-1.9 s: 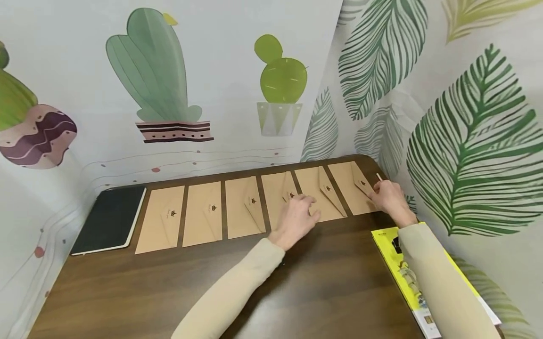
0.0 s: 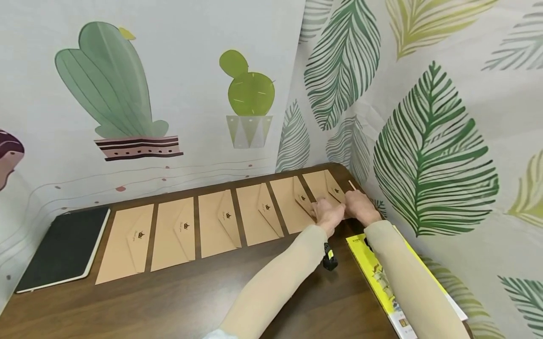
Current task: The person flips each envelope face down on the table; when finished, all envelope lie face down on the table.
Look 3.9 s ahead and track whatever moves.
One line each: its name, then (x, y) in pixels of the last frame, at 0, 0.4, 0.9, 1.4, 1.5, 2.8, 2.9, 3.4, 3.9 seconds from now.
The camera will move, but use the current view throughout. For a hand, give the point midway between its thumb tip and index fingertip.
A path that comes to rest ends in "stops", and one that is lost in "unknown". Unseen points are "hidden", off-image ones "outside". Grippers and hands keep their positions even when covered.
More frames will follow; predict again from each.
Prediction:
brown paper envelope: (324, 190) (328, 191) (332, 190) (331, 191) (332, 190) (335, 185) (333, 186) (330, 188) (330, 192)
left hand: (338, 205) (329, 200) (333, 204) (333, 207) (333, 208) (345, 196) (344, 200) (336, 206) (333, 212)

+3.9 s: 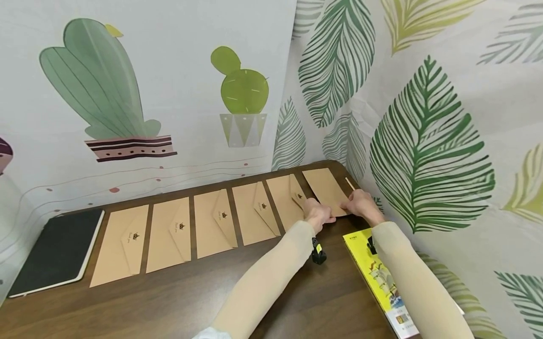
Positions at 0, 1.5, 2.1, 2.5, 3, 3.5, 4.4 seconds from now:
left hand: (330, 210) (313, 199) (290, 208) (285, 213) (283, 212) (284, 214) (288, 212)
right hand: (349, 206) (318, 213) (315, 217) (317, 216) (323, 212) stops

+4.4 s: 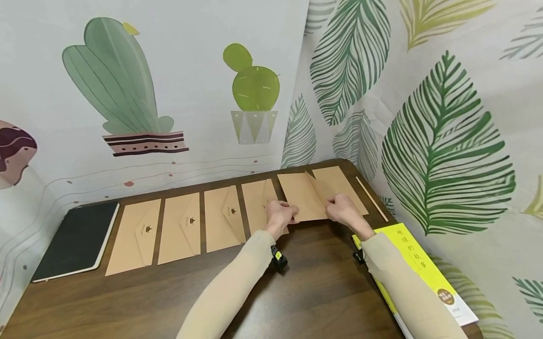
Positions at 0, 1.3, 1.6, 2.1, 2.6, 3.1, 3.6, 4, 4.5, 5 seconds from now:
left hand: (297, 210) (300, 211) (306, 214) (312, 212) (314, 196) (311, 198) (300, 199) (298, 212) (297, 222) (298, 221)
right hand: (332, 209) (324, 203) (326, 197) (324, 194) (317, 195) (311, 202) (314, 204) (318, 205) (321, 211) (323, 214)

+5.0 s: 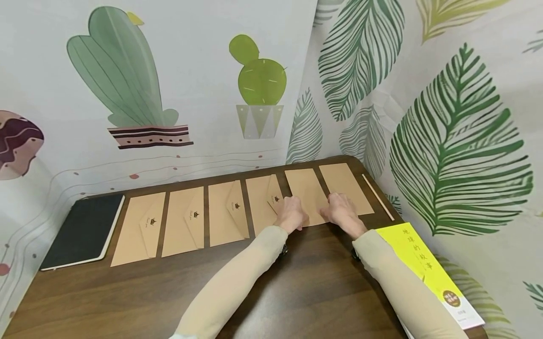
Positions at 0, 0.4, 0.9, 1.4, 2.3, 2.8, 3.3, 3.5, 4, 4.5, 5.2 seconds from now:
brown paper envelope: (266, 202) (266, 202) (266, 202) (266, 202) (267, 202) (269, 200) (267, 200) (269, 201) (272, 198) (276, 196) (271, 195)
left hand: (303, 219) (303, 219) (302, 216) (286, 210) (260, 215) (257, 215) (259, 213) (259, 214) (267, 217) (276, 210) (279, 199)
right hand: (328, 212) (328, 212) (314, 206) (292, 216) (291, 221) (296, 216) (292, 211) (287, 208) (290, 203) (289, 201) (281, 209)

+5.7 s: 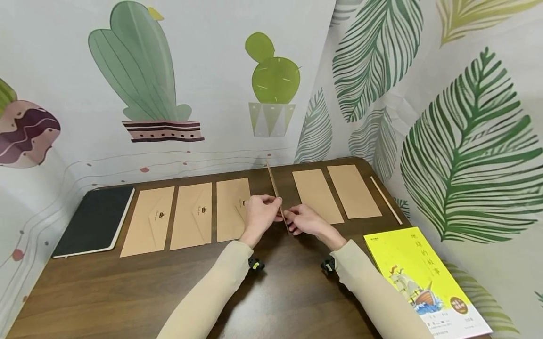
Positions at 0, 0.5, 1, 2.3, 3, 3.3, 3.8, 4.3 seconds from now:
left hand: (281, 199) (272, 201) (266, 211) (266, 222) (265, 222) (265, 219) (243, 213) (226, 216)
right hand: (284, 217) (285, 215) (290, 210) (291, 217) (291, 219) (285, 212) (256, 221) (247, 228)

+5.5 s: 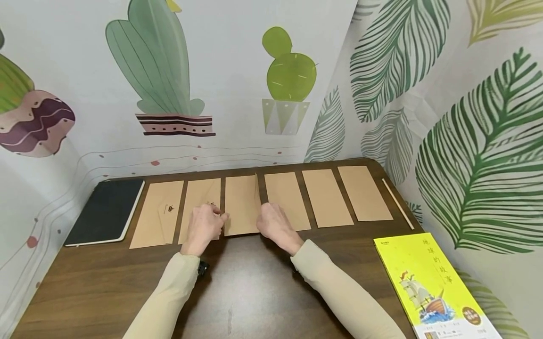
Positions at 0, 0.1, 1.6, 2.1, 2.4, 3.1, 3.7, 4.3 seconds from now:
left hand: (224, 214) (225, 214) (230, 212) (231, 213) (233, 215) (251, 209) (249, 198) (237, 202)
right hand: (265, 220) (265, 220) (259, 210) (260, 212) (260, 210) (260, 204) (251, 202) (246, 217)

